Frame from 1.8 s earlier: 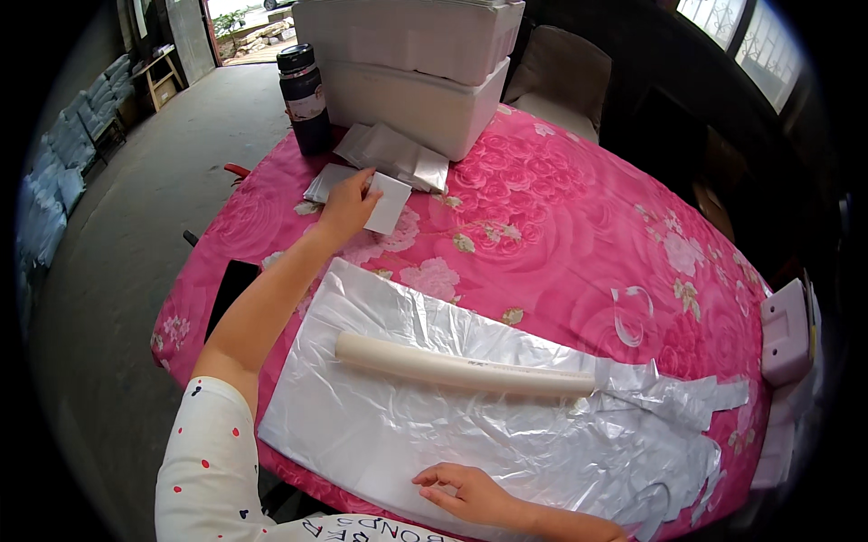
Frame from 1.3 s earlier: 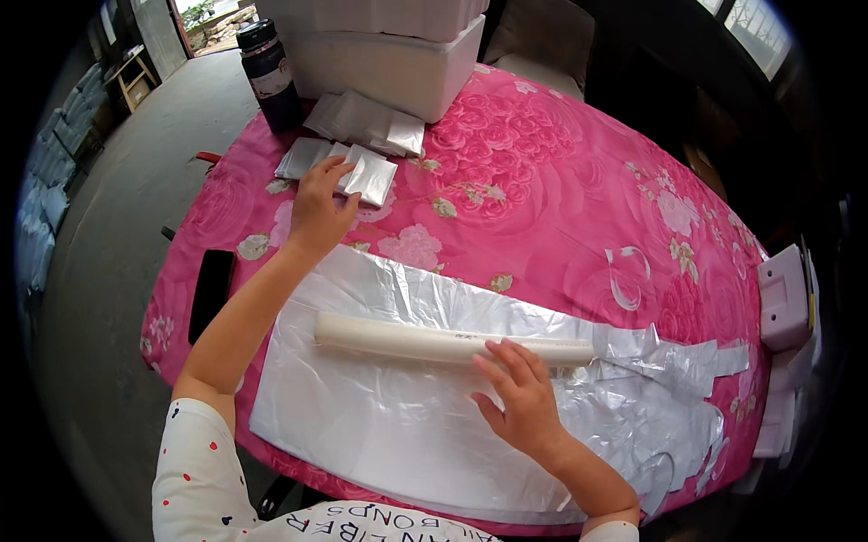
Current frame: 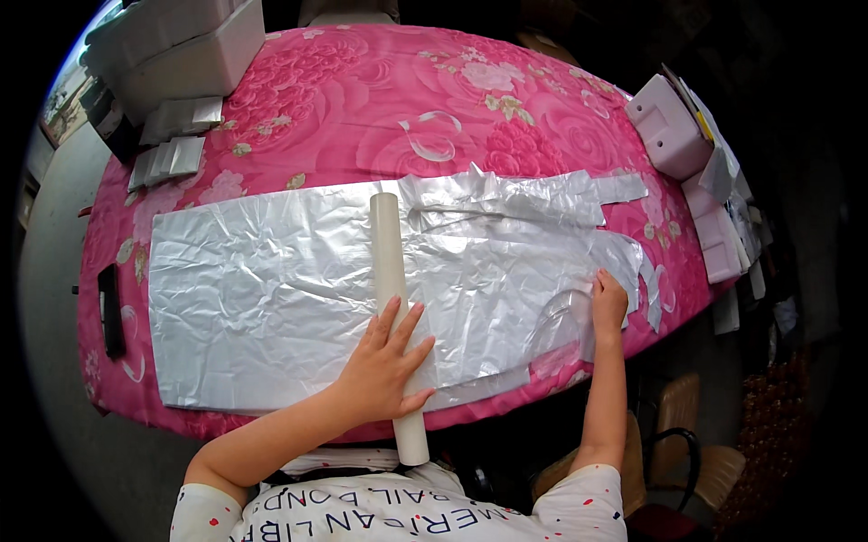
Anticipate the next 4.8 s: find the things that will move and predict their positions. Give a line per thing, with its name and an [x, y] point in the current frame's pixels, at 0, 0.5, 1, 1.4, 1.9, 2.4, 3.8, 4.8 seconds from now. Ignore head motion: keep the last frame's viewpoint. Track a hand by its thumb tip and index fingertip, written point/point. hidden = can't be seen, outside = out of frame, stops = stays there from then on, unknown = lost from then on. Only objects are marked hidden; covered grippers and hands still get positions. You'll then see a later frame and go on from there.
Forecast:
thin translucent plastic bag: [400, 291] [371, 303] [297, 304] [291, 302] [291, 302] [298, 294] [261, 297] [301, 290]
left hand: [428, 392]/[430, 343] [440, 383]/[437, 330] [211, 339]/[213, 335] [248, 333]/[255, 301] [394, 348]/[386, 299] [396, 344]/[386, 297] [406, 358]/[398, 305] unknown
right hand: [595, 280]/[598, 274] [463, 369]/[467, 354] [407, 440]/[436, 421] [418, 440]/[430, 430] [422, 435]/[435, 433] [416, 188]/[400, 195] [277, 328]/[248, 309] [539, 172]/[550, 156]

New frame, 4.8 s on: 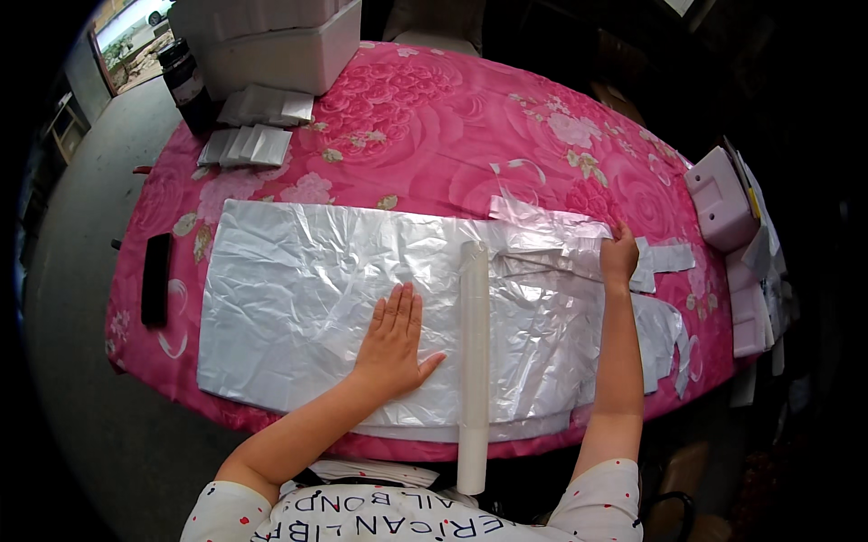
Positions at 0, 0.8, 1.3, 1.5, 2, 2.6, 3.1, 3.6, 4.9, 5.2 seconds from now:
white plastic pipe: [475, 366] [455, 372] [328, 377] [325, 365] [244, 359] [237, 348] [260, 301] [263, 349] [299, 416] [302, 419]
thin translucent plastic bag: [366, 305] [335, 325] [278, 331] [288, 316] [247, 303] [249, 297] [281, 241] [279, 287] [312, 384] [318, 386]
right hand: [607, 234]/[618, 219] [448, 418]/[444, 360] [356, 406]/[340, 359] [344, 398]/[320, 353] [234, 357]/[220, 321] [220, 316]/[232, 264] [213, 308]/[246, 257] [239, 362]/[243, 315] [350, 291]/[352, 298] [348, 309]/[357, 314]

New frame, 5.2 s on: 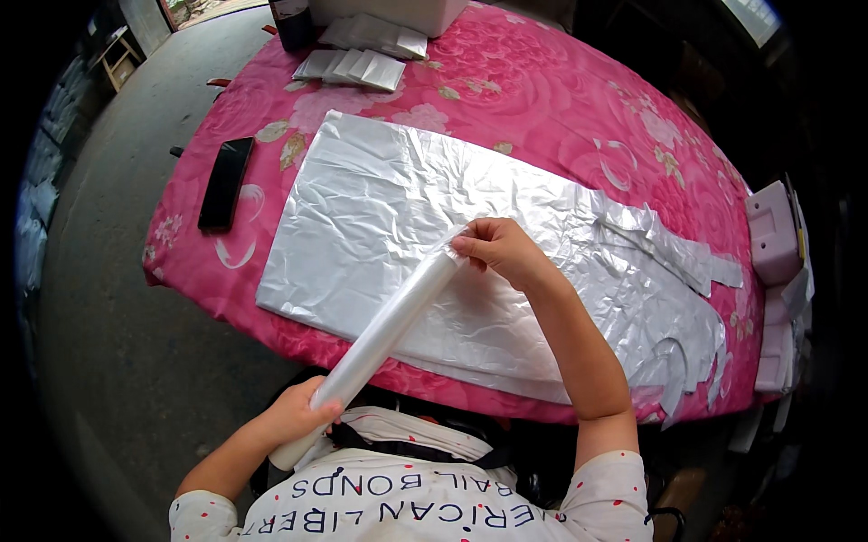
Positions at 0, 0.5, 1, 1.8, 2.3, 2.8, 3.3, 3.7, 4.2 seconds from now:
white plastic pipe: [366, 355] [344, 398] [454, 285] [473, 281] [504, 281] [458, 200] [460, 178] stops
thin translucent plastic bag: [393, 321] [530, 261] [464, 256] [461, 252] [460, 247] [447, 280] [448, 277] [445, 294] [452, 251]
left hand: [342, 406]/[342, 397] [293, 437]/[305, 416] [442, 343]/[456, 295] [444, 408]/[453, 346] [428, 400]/[461, 341] [420, 394]/[465, 364] [412, 387]/[446, 373] [414, 345]/[436, 320] [426, 294]/[420, 238]
right hand: [452, 242]/[457, 249] [612, 202]/[611, 208] [511, 187]/[509, 193] [498, 314]/[492, 272] [536, 312]/[530, 273] [482, 213]/[468, 184] [476, 324]/[441, 294] [464, 344]/[453, 316] [468, 281]/[469, 293]

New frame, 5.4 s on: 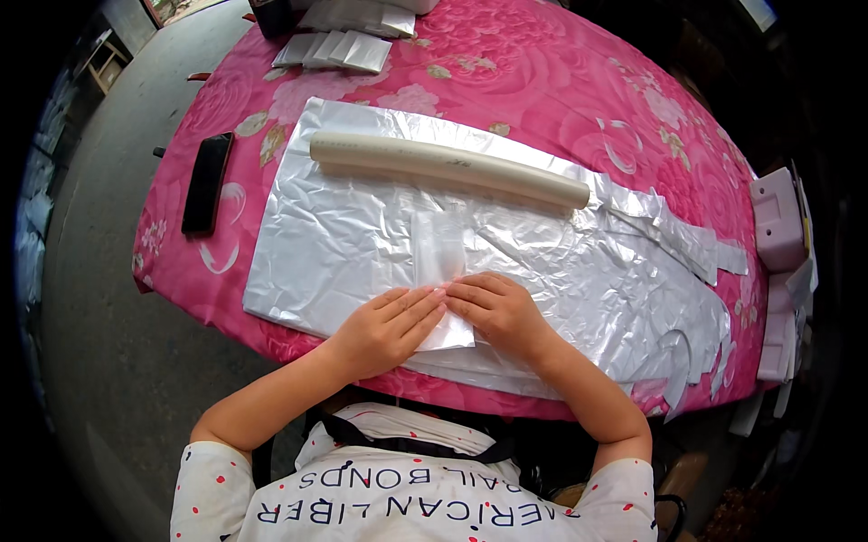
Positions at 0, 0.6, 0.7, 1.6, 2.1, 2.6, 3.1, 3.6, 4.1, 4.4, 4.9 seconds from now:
white plastic pipe: [454, 165] [454, 165] [454, 165] [454, 165] [454, 165] [454, 165] [454, 165] [454, 165] [461, 195] [496, 240] [559, 304]
thin translucent plastic bag: [441, 278] [434, 256] [433, 254] [442, 250] [412, 238] [303, 335] [373, 84] [384, 57] stops
left hand: [418, 325]/[437, 306] [416, 280]/[400, 233] [416, 272]/[395, 223] [469, 311]/[437, 223] [395, 313]/[391, 266] [333, 374]/[342, 369] [324, 338]/[320, 311] [336, 331]/[337, 307] [425, 346]/[433, 299] [497, 338]/[501, 259] [552, 399]/[569, 340]
right hand: [467, 310]/[450, 293] [456, 264]/[461, 273] [454, 259]/[462, 272] [451, 271]/[469, 276] [404, 255]/[408, 212] [308, 373]/[299, 325] [387, 90]/[387, 98] [396, 70]/[413, 70] [556, 248]/[543, 207] [527, 348]/[539, 301] [661, 317]/[671, 296]

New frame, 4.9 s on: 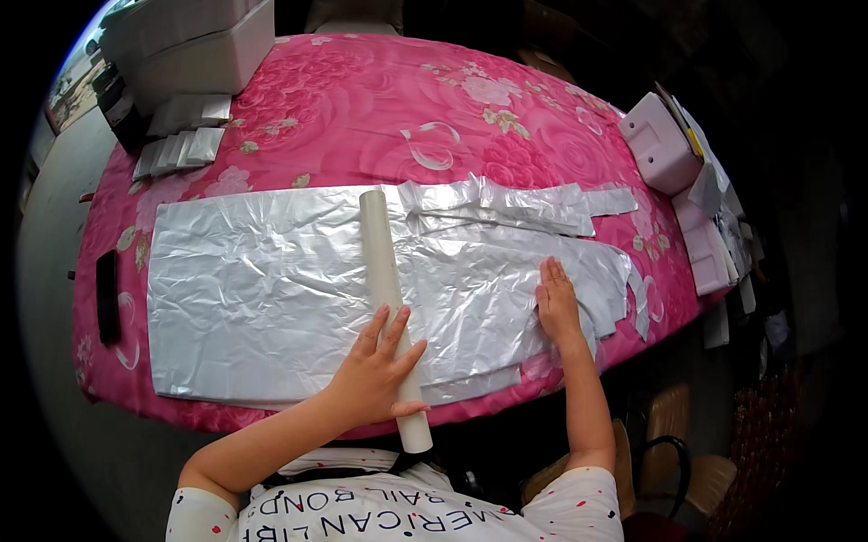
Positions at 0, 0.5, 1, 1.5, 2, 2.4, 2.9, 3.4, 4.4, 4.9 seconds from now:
thin translucent plastic bag: [387, 291] [385, 293] [346, 302] [294, 296] [294, 296] [295, 297] [301, 293] [276, 286] [267, 293] [270, 295]
left hand: [427, 406]/[421, 347] [435, 405]/[434, 350] [340, 350]/[343, 347] [221, 305]/[225, 279] [386, 341]/[381, 297] [388, 341]/[382, 298] [390, 344]/[386, 299] [362, 336]/[344, 288] [250, 334]/[228, 286] [256, 366]/[245, 308]
right hand: [540, 289]/[544, 265] [577, 287]/[586, 288] [402, 430]/[400, 404] [401, 432]/[423, 419] [416, 410]/[428, 409] [403, 217]/[388, 230] [597, 180]/[590, 170] [263, 289]/[264, 236] [481, 129]/[475, 118] [491, 296]/[489, 259]

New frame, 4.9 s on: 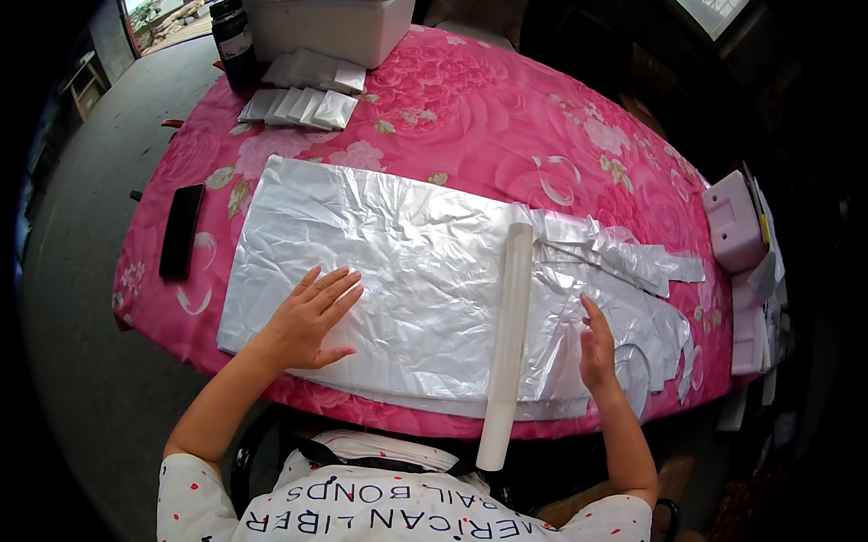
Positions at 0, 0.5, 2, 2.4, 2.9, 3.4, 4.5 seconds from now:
white plastic pipe: [510, 347] [433, 338] [276, 286] [288, 288] [325, 289] [333, 316] [335, 379]
thin translucent plastic bag: [387, 282] [364, 275] [293, 227] [304, 231] [349, 223] [355, 267] [369, 343]
left hand: [349, 348]/[356, 288] [321, 356]/[318, 292] [276, 428]/[299, 379] [296, 426]/[313, 375] [262, 397]/[336, 416] [303, 367]/[328, 387] [304, 429]/[317, 429]
right hand: [588, 332]/[589, 298] [381, 416]/[356, 359] [281, 294]/[284, 271] [299, 329]/[299, 293] [322, 377]/[286, 324] [325, 391]/[342, 377] [452, 242]/[447, 251]

